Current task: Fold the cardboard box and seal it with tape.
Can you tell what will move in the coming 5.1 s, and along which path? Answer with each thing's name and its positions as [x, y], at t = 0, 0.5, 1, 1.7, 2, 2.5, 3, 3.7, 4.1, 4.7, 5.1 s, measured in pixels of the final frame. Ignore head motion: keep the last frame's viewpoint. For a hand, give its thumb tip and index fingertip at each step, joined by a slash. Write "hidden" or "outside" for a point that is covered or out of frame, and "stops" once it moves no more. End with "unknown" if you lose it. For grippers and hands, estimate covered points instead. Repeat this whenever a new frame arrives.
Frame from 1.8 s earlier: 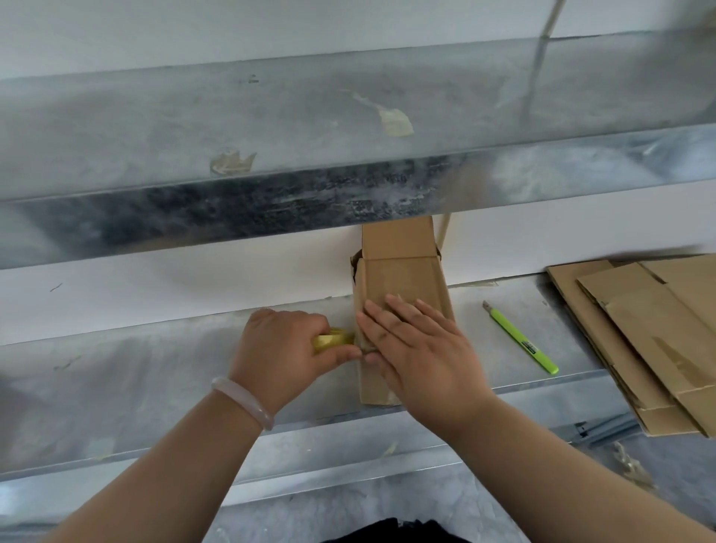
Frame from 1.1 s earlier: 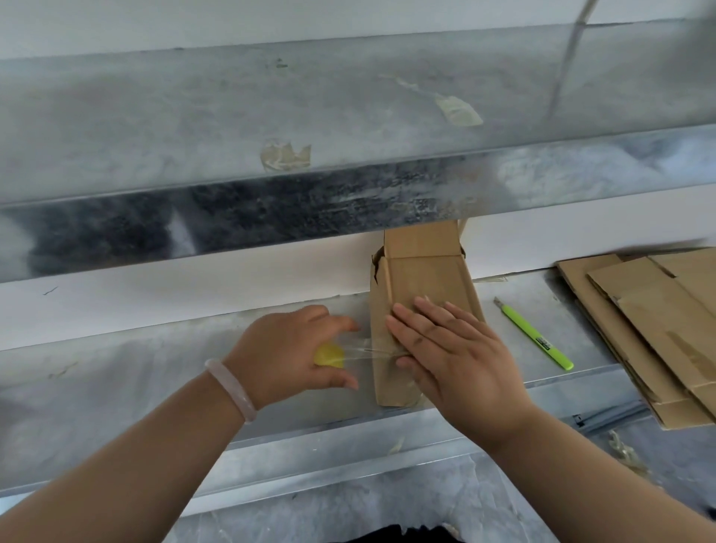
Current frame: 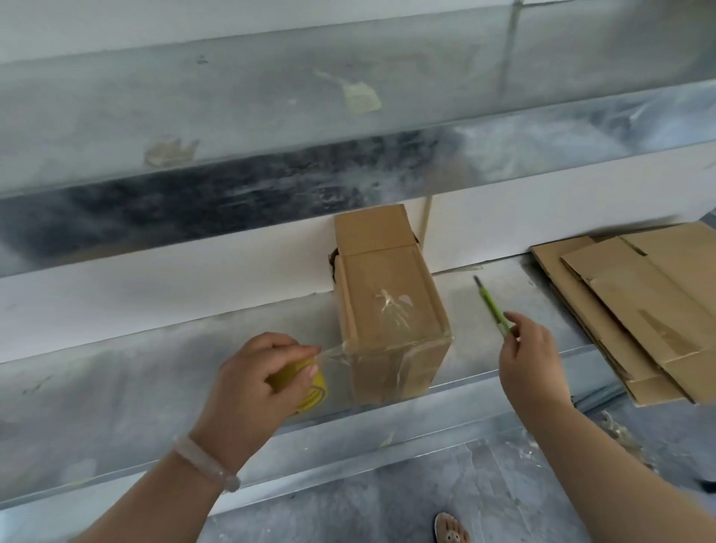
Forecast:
yellow tape roll: [302, 385] [295, 389] [294, 385] [252, 361] [260, 371] [264, 376] stops
green utility knife: [493, 308] [351, 397] [337, 374] [506, 346] [479, 329] [495, 349] stops
left hand: [313, 370]/[322, 355] [309, 367]/[311, 366] [306, 362]/[302, 367] [283, 376]/[283, 385] [287, 391]/[287, 381] [403, 319]/[354, 289] [377, 334]/[340, 297] [381, 331]/[349, 301] [383, 342]/[342, 300] [333, 365]/[315, 329] [336, 392]/[345, 378]
right hand: [511, 334]/[505, 315] [366, 424]/[360, 379] [393, 489]/[359, 393] [523, 382]/[525, 347] [492, 341]/[484, 322] [417, 317]/[425, 279] [451, 319]/[437, 287] [438, 319]/[421, 286] [449, 324]/[433, 288] [475, 360]/[456, 317] [463, 352]/[466, 295]

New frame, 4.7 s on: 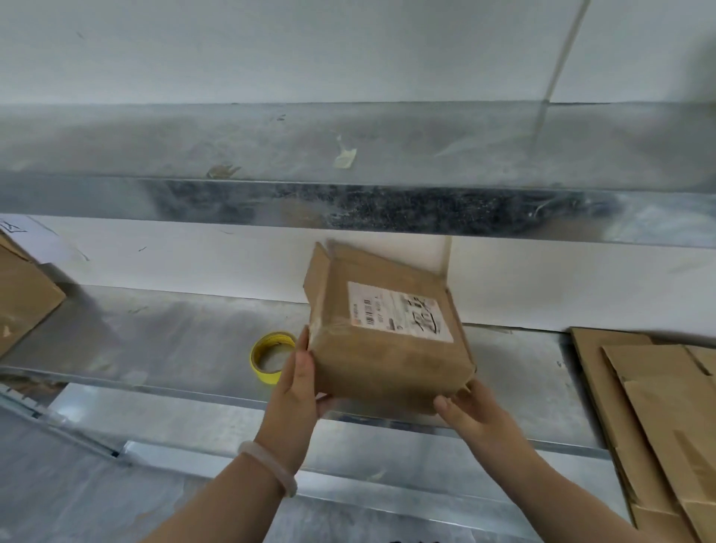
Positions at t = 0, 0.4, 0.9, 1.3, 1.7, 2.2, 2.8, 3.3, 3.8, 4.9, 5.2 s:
yellow tape roll: [274, 358] [274, 358] [274, 358] [273, 348] [282, 312] [278, 316] [267, 316] [286, 328] [292, 331] [319, 342] [319, 344]
left hand: [305, 349]/[312, 324] [320, 386]/[332, 379] [305, 397]/[307, 401] [277, 366]/[283, 354] [286, 332]/[296, 322] [288, 317]/[289, 321] [268, 311]/[276, 315] [280, 317]/[273, 333] [318, 344]/[279, 342] [337, 345]/[312, 352] [336, 344]/[313, 354]
right hand: [434, 397]/[444, 360] [429, 387]/[446, 338] [397, 374]/[399, 333] [360, 361]/[376, 307] [290, 314]/[298, 299] [313, 302]/[306, 296] [331, 300]/[331, 306] [402, 315]/[399, 324] [447, 358]/[444, 362] [463, 353]/[462, 332] [398, 360]/[410, 315]

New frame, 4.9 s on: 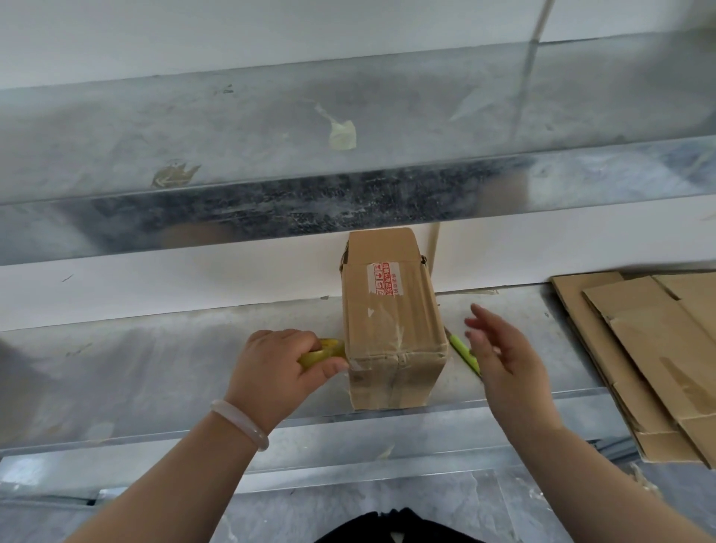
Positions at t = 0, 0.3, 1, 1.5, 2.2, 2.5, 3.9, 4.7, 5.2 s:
yellow tape roll: [321, 353] [321, 354] [294, 360] [286, 352] [311, 376] [300, 379] [285, 373] [257, 376] [263, 371]
green utility knife: [465, 354] hidden hidden hidden [474, 365] [493, 355] [342, 382] [489, 346] [495, 346]
left hand: [345, 353]/[314, 364] [344, 353]/[315, 365] [322, 379]/[327, 341] [318, 377]/[325, 325] [327, 363]/[332, 364] [322, 374]/[327, 360] [306, 363]/[302, 368] [285, 398]/[286, 400] [295, 381]/[299, 368]
right hand: [475, 330]/[470, 309] [415, 355]/[417, 303] [370, 364]/[363, 320] [367, 366]/[365, 320] [477, 377]/[482, 363] [511, 380]/[496, 377] [390, 434]/[351, 360] [516, 377]/[496, 342] [474, 340]/[475, 308]

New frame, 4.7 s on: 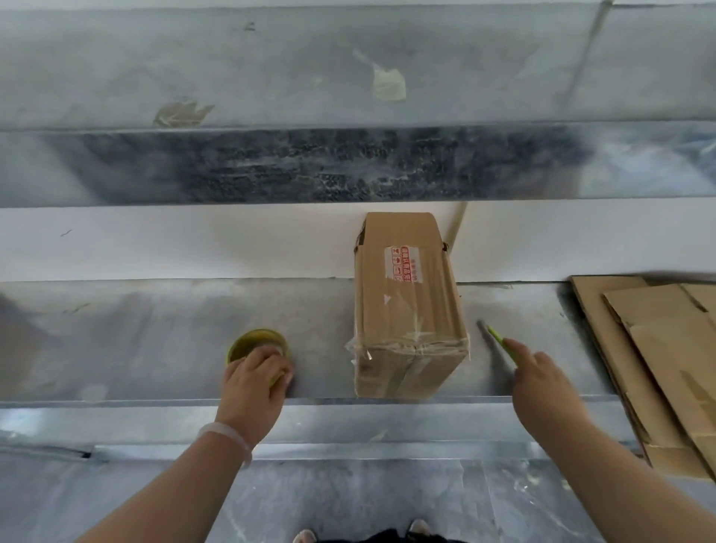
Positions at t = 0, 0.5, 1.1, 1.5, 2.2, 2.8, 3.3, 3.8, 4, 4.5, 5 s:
small cardboard box with labels: [407, 308] [407, 308] [411, 303] [410, 300] [411, 303] [433, 327] [441, 365] [420, 357] [437, 358] [420, 356] [413, 352]
left hand: [285, 376]/[286, 378] [296, 360]/[301, 347] [395, 321]/[353, 280] [401, 311]/[374, 275] [372, 324]/[355, 283] [416, 345]/[390, 290] [370, 341]/[348, 298] [366, 302]/[354, 277] [380, 306]/[369, 293] [368, 308]/[371, 301] [406, 351]/[376, 297]
right hand: [525, 377]/[507, 339] [489, 336]/[493, 301] [448, 329]/[465, 287] [453, 320]/[457, 287] [461, 331]/[458, 294] [506, 390]/[493, 350] [496, 341]/[484, 336] [465, 309]/[476, 304] [479, 301]/[493, 294] [449, 315]/[457, 293] [429, 343]/[438, 287]

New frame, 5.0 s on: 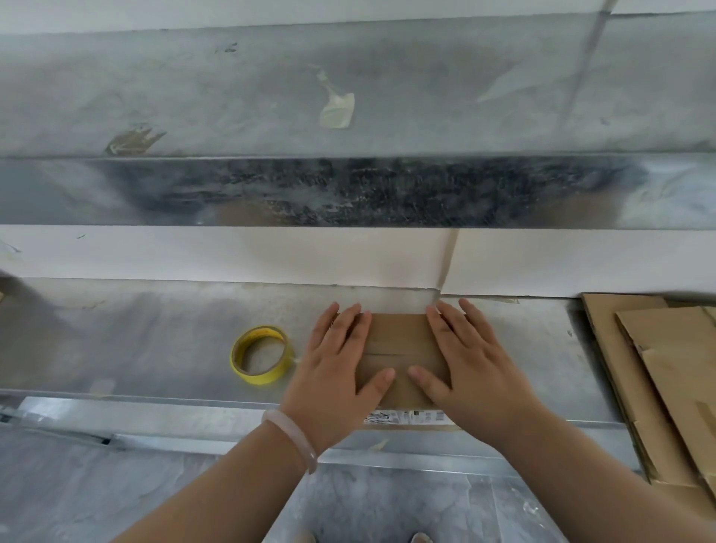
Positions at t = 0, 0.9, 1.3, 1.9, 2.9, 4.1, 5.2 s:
small cardboard box with labels: [398, 367] [404, 363] [405, 364] [414, 333] [393, 345] [160, 343] [12, 331]
left hand: [390, 367]/[366, 309] [340, 322]/[332, 299] [332, 319]/[328, 305] [307, 311]/[316, 280] [307, 337]/[312, 337] outside outside
right hand: [415, 360]/[431, 301] [450, 332]/[470, 299] [471, 325]/[459, 329] [530, 300]/[497, 283] [474, 341]/[472, 343] [162, 300]/[157, 300] outside

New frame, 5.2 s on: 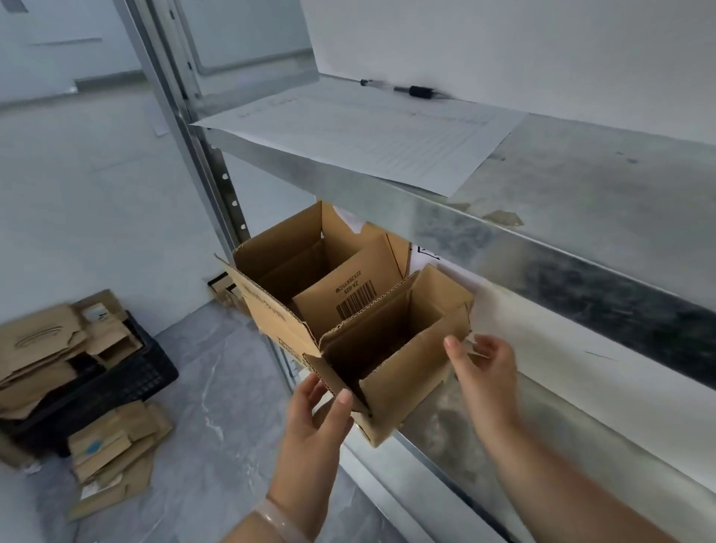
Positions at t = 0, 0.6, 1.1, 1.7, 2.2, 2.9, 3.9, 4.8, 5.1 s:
small cardboard box with labels: [389, 353] [393, 329] stops
left hand: [348, 382]/[326, 364] [411, 478]/[416, 397] unknown
right hand: [447, 338]/[468, 335] [480, 479]/[522, 420] unknown

